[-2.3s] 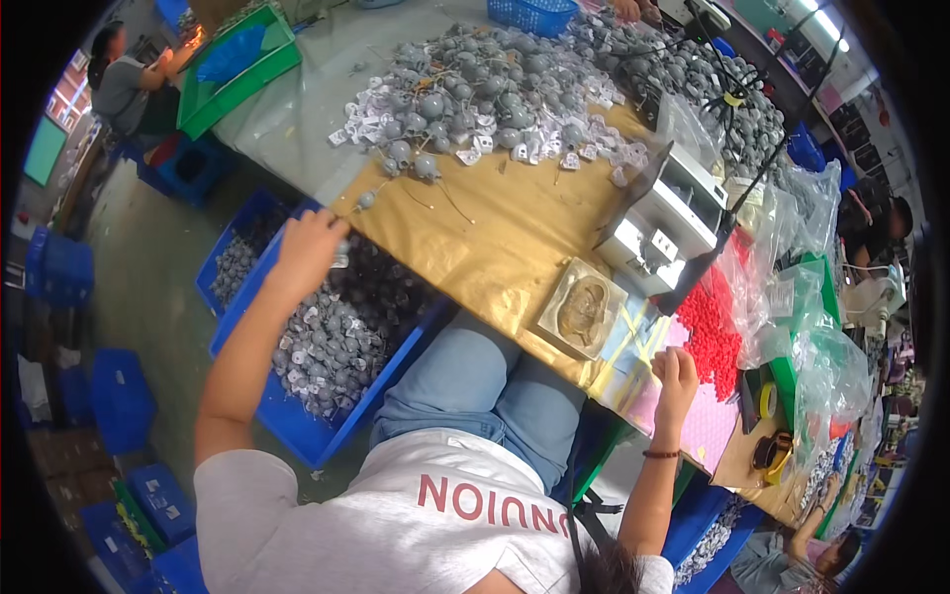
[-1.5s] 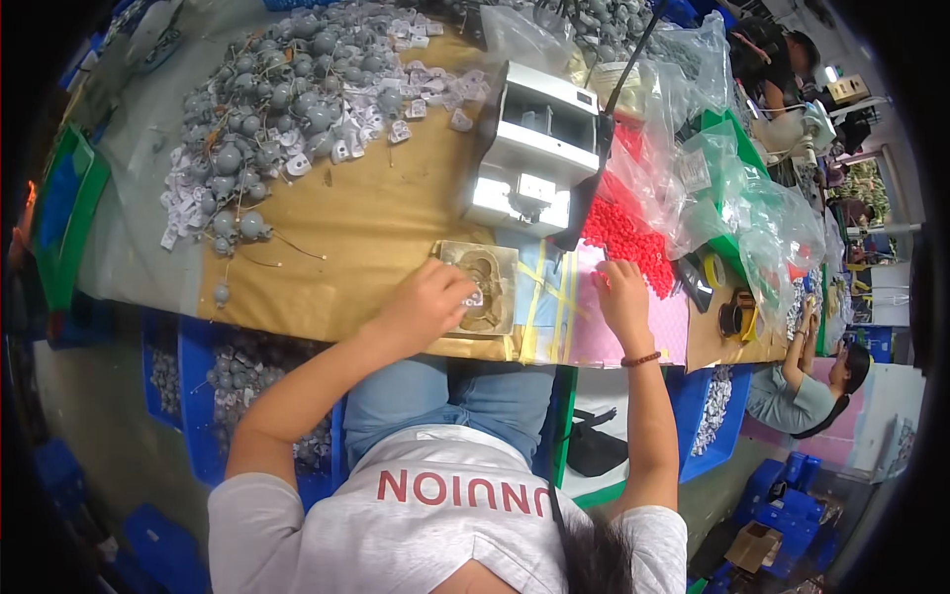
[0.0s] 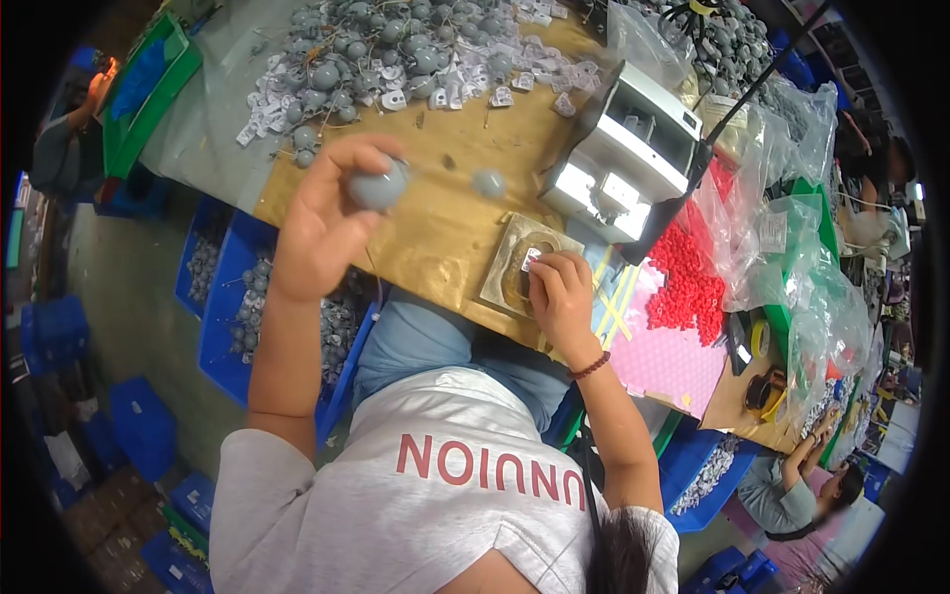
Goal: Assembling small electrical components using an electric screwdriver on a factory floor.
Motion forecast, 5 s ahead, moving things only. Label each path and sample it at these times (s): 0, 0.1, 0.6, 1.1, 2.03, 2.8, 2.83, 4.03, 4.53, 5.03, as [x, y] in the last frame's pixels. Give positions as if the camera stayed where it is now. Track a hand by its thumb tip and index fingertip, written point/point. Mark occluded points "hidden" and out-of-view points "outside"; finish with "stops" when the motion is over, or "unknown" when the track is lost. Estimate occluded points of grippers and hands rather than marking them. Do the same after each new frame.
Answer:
gray ball component with wire: [378, 183] [406, 221] [454, 323] [464, 293] [503, 271] [459, 268] [460, 268] [464, 279] [491, 303] [494, 290]
small white plastic housing: [531, 260] [531, 260] [572, 260] [591, 263] [612, 260] [533, 261] stops
left hand: [376, 219]/[379, 161] [397, 273]/[410, 214] [433, 356]/[466, 336] [476, 315]/[483, 290] [519, 278]/[524, 253] [478, 275]/[478, 250] [478, 276]/[478, 251] [478, 287]/[480, 262] [504, 317]/[512, 291] [505, 299]/[504, 282]
right hand: [534, 277]/[536, 265] [534, 276]/[534, 267] [561, 268]/[570, 260] [606, 272]/[592, 259] [617, 269]/[608, 255] [539, 281]/[544, 262] [538, 281]/[542, 262] [535, 277]/[540, 266] [527, 312]/[532, 277] [543, 287]/[540, 271]

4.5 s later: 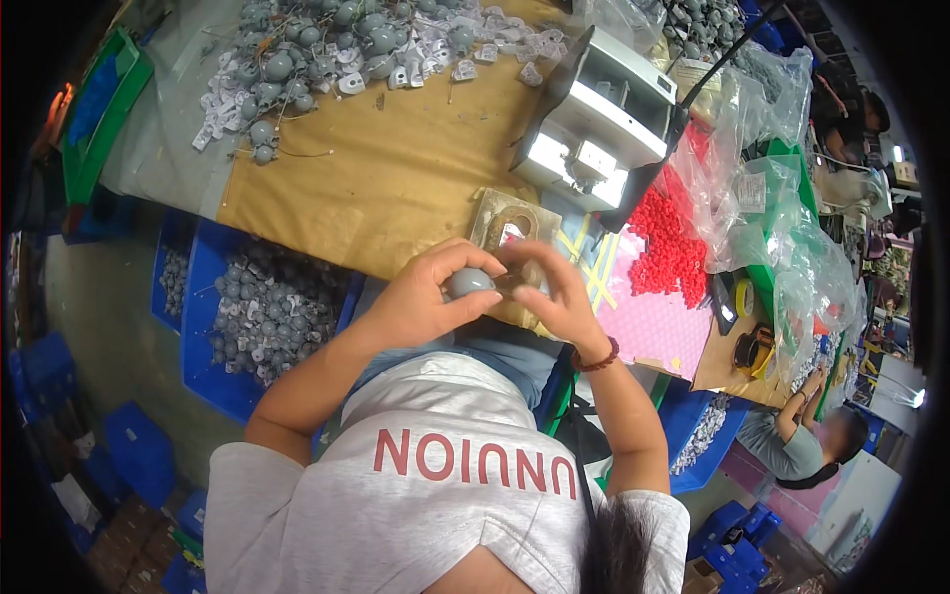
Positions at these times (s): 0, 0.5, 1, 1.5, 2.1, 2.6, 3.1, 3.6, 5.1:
black electric screwdriver: [644, 171] [644, 171] [644, 171] [644, 171] [644, 171] [644, 171] [644, 171] [651, 167] [640, 213]
gray ball component with wire: [471, 285] [473, 271] [479, 271] [477, 269] [465, 238] [496, 232] [501, 230] [510, 229] hidden
left hand: [486, 299]/[492, 271] [484, 279]/[481, 261] [489, 280]/[491, 264] [483, 275]/[488, 260] [488, 269]/[504, 242] [490, 265]/[506, 244] [490, 264]/[505, 243] [507, 248]/[521, 221] [509, 246]/[517, 227]
right hand: [509, 291]/[511, 254] [522, 263]/[518, 247] [520, 265]/[514, 248] [520, 265]/[511, 243] [543, 271]/[541, 246] [534, 238]/[540, 210] [514, 239]/[536, 215] [635, 182]/[661, 169] [547, 206]/[593, 163]

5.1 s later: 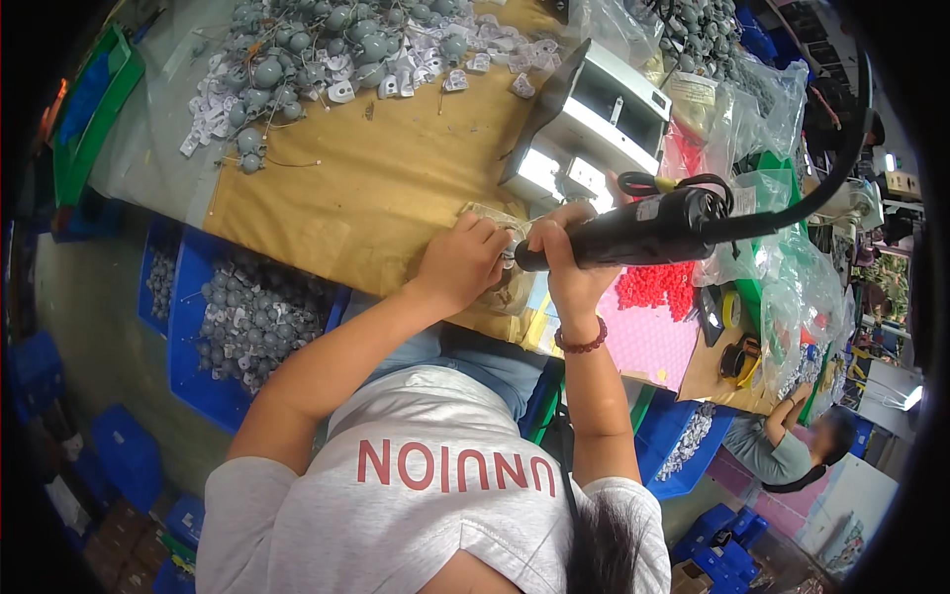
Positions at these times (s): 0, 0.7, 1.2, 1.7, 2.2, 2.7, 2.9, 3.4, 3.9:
black electric screwdriver: [631, 235] [624, 288] [605, 291] [666, 217] [640, 186] stops
gray ball component with wire: hidden hidden hidden [501, 241] [501, 251] [498, 248] [372, 278] hidden hidden
left hand: [497, 261]/[505, 243] [496, 266]/[510, 237] [494, 263]/[504, 240] [496, 259]/[504, 230] [495, 266]/[506, 239] [487, 268]/[497, 239] [366, 282]/[376, 256] [395, 106]/[393, 79] [444, 255]/[465, 229]
right hand: [537, 225]/[585, 182] [557, 249]/[559, 247] [512, 257]/[544, 237] [610, 207]/[624, 206] [523, 239]/[522, 229] [522, 220]/[517, 213] [590, 251]/[589, 235] [626, 251]/[627, 241] [625, 255]/[627, 250]

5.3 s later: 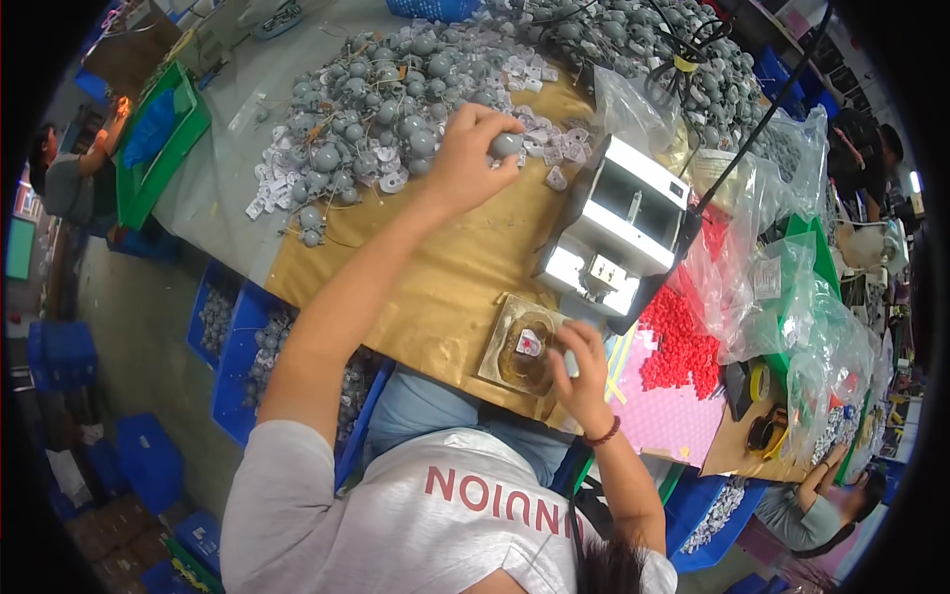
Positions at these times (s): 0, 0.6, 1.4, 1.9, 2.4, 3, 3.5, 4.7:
black electric screwdriver: [662, 275] [662, 275] [662, 275] [662, 275] [662, 275] [662, 275] [662, 275] [645, 309]
gray ball component with wire: [506, 146] [478, 351] [487, 363] [512, 346] [513, 342] [528, 335] [532, 332] hidden
left hand: [505, 161]/[518, 132] [489, 377]/[493, 349] [493, 382]/[497, 371] [518, 353]/[531, 344] [519, 354]/[531, 344] [519, 354]/[522, 348] [525, 349]/[538, 326] [526, 347]/[537, 327]
right hand: [550, 357]/[558, 333] [549, 366]/[547, 342] [537, 367]/[531, 342] [549, 366]/[554, 350] [568, 354]/[568, 335] [540, 345]/[548, 317] [606, 312]/[632, 294] [575, 301]/[615, 266]

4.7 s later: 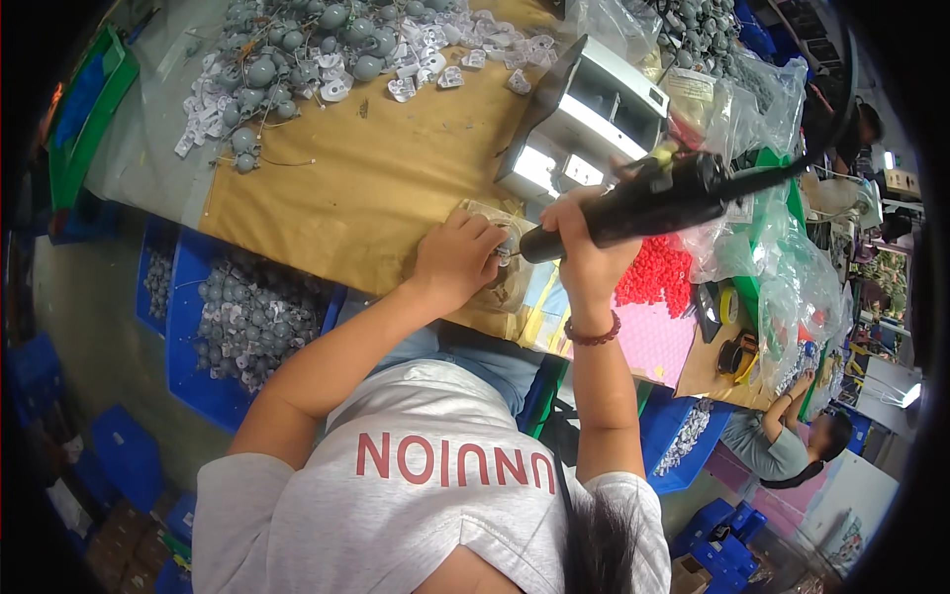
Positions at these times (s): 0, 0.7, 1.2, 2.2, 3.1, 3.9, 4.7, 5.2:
black electric screwdriver: [638, 208] [617, 285] [607, 293] [635, 184] stops
gray ball component with wire: hidden hidden hidden [499, 248] [352, 288] hidden hidden hidden
small white plastic housing: hidden hidden hidden hidden hidden [419, 190] [494, 251] [499, 252]
left hand: [492, 259]/[503, 237] [493, 262]/[506, 236] [492, 262]/[504, 237] [491, 262]/[501, 236] [367, 300]/[385, 276] [421, 209]/[429, 196] [443, 169]/[449, 129] [425, 57]/[434, 41]
right hand: [556, 199]/[598, 163] [524, 261]/[548, 238] [524, 254]/[567, 231] [513, 220]/[513, 213] [577, 256]/[571, 247] [613, 246]/[612, 239] [499, 267]/[498, 255] [532, 255]/[537, 236]

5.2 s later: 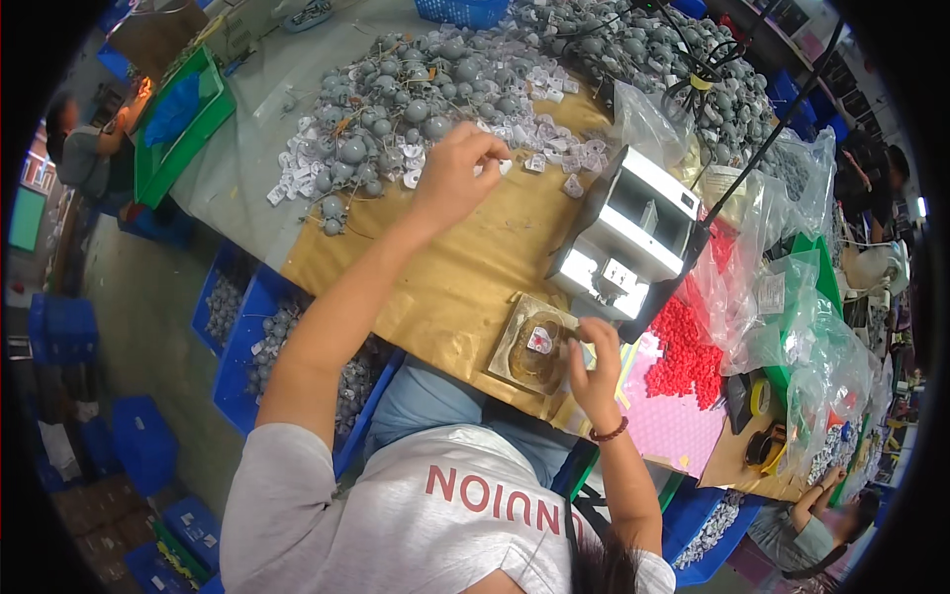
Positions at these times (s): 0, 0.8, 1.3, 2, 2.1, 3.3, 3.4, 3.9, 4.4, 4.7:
black electric screwdriver: [665, 285] [665, 285] [665, 285] [665, 285] [665, 285] [665, 285] [665, 285] [665, 285] [671, 281] [733, 333]
gray ball component with wire: hidden [556, 211] [515, 382] hidden hidden [551, 336] stops
left hand: [490, 164]/[498, 150] [544, 242]/[554, 193] [511, 355]/[531, 361] [509, 380]/[523, 368] [505, 370]/[523, 355] [515, 359]/[536, 345] [518, 359]/[533, 346] [527, 353]/[535, 340] [534, 345]/[548, 328] [532, 346]/[546, 329]
right hand: [570, 346]/[575, 329] [592, 335]/[600, 313] [576, 376]/[567, 355] [546, 366]/[540, 344] [545, 369]/[540, 346] [560, 340]/[564, 336] [549, 339]/[563, 336] [541, 341]/[567, 323] [656, 294]/[675, 284] [684, 301]/[734, 295]

